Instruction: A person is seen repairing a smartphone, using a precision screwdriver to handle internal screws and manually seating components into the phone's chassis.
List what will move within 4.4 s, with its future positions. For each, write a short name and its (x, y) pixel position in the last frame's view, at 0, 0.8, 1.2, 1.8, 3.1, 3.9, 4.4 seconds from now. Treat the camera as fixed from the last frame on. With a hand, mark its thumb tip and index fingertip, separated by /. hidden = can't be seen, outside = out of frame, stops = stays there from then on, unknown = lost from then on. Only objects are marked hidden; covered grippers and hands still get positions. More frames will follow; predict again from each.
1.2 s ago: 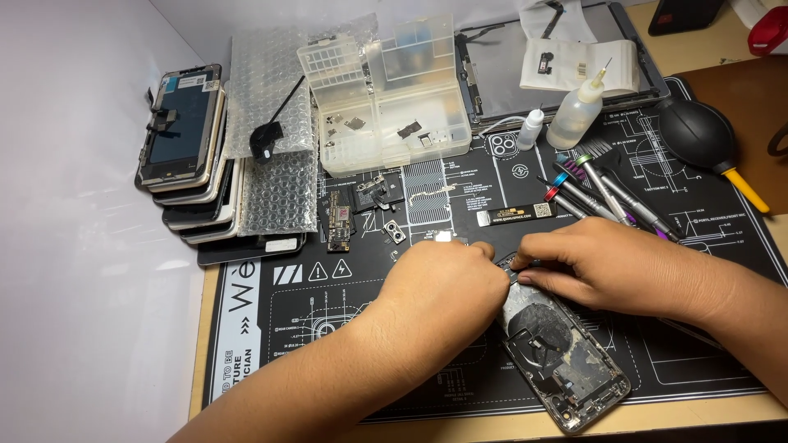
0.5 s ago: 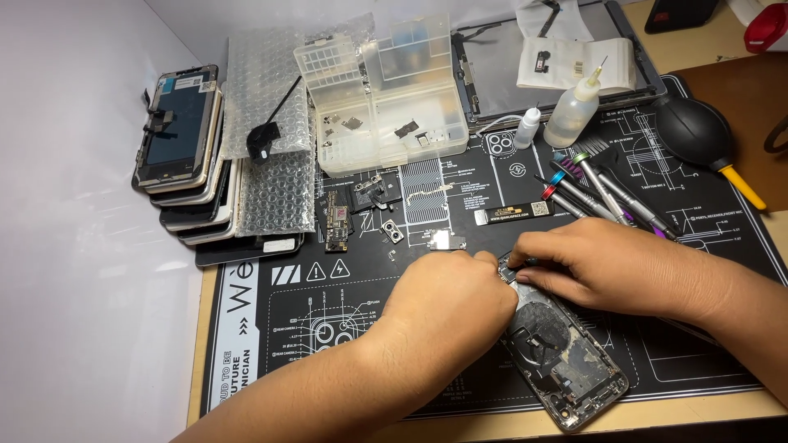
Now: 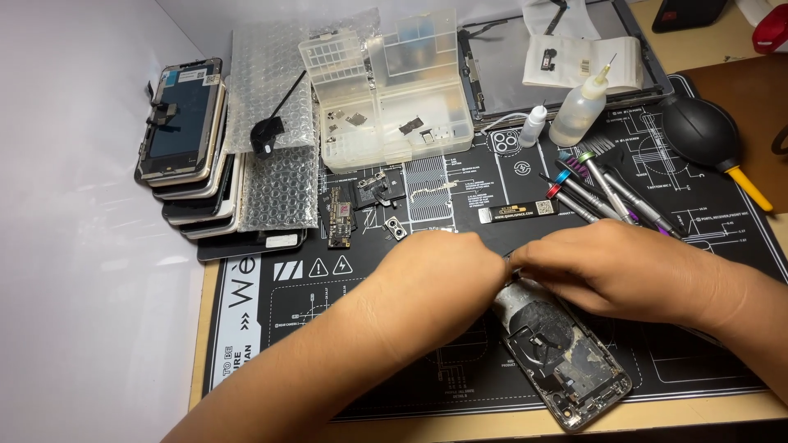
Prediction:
left hand: (465, 282)/(467, 296) (473, 259)/(467, 273) (473, 262)/(470, 270) (465, 264)/(469, 270) (473, 289)/(481, 284) (482, 286)/(493, 274) (507, 264)/(482, 254)
right hand: (536, 284)/(512, 270) (559, 291)/(515, 276) (553, 287)/(516, 276) (545, 283)/(513, 275) (539, 282)/(520, 269) (536, 286)/(509, 262) (542, 261)/(532, 251)

